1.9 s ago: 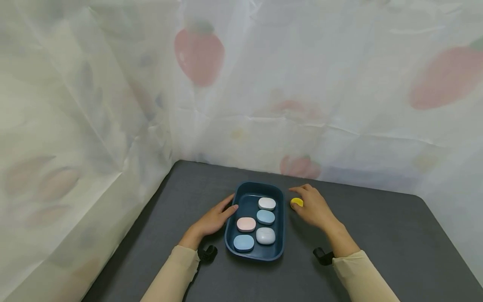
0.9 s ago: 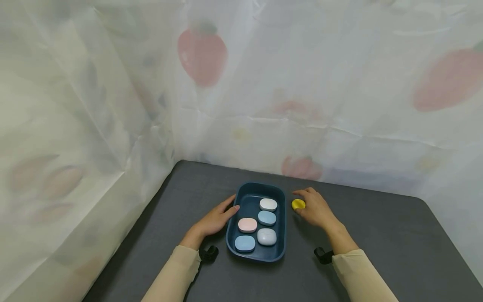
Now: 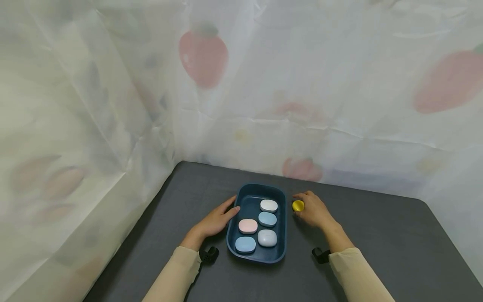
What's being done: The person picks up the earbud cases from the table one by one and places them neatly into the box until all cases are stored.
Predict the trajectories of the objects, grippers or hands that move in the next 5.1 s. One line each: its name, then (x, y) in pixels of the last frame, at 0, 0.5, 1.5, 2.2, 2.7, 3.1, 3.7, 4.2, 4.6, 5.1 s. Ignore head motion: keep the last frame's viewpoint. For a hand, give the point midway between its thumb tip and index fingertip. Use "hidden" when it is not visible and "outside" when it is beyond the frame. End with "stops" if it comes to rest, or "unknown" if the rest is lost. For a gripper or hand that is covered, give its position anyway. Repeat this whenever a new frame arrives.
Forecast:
round yellow earbud case: (299, 206) (298, 206) (297, 206) (297, 205) (297, 204) (296, 202) (292, 199) (286, 200) (282, 202) (275, 206)
right hand: (289, 206) (289, 208) (290, 208) (290, 207) (289, 205) (288, 202) (283, 199) (277, 200) (272, 202) (266, 206)

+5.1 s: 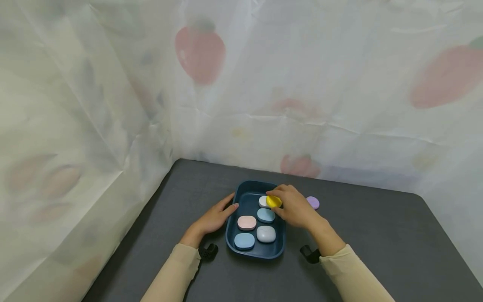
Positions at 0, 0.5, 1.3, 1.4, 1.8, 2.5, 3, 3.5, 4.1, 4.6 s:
round yellow earbud case: (274, 202) (268, 206) (260, 211) (260, 211) (260, 212) (257, 212) (255, 211) (253, 211) stops
right hand: (264, 203) (258, 207) (251, 213) (251, 214) (250, 214) (247, 215) (246, 215) (247, 214) (247, 212) (248, 210)

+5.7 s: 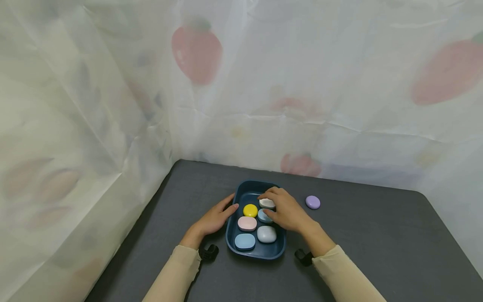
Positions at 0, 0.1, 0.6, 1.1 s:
right hand: (256, 206) (257, 207) (261, 205) (265, 202)

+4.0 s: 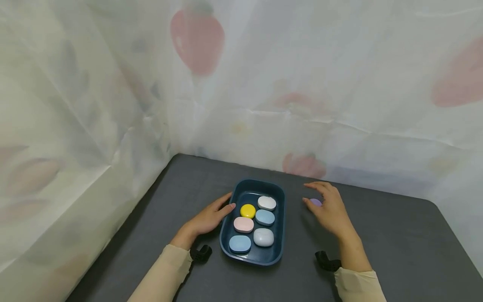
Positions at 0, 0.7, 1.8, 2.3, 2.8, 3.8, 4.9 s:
round purple earbud case: (315, 205) (315, 205) (315, 205) (315, 205) (314, 205) (311, 201) (300, 195)
right hand: (300, 193) (308, 197) (308, 202) (307, 203) (307, 205) (303, 199) (293, 194)

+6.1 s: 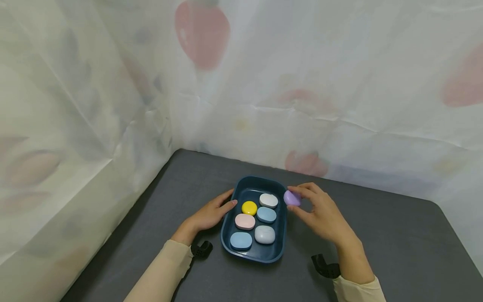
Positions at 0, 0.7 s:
round purple earbud case: (292, 199) (282, 209)
right hand: (284, 199) (273, 210)

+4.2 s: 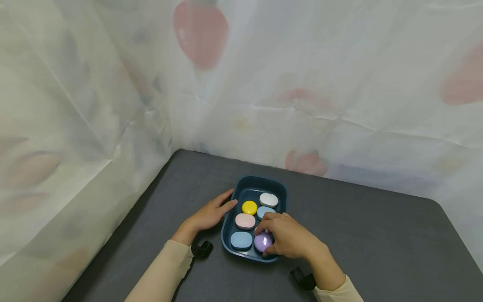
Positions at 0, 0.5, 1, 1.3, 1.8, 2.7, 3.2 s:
round purple earbud case: (263, 242) (262, 244) (262, 245) (262, 246) (264, 251) stops
right hand: (254, 247) (253, 250) (253, 252) (253, 252) (254, 252) (257, 235) (259, 227)

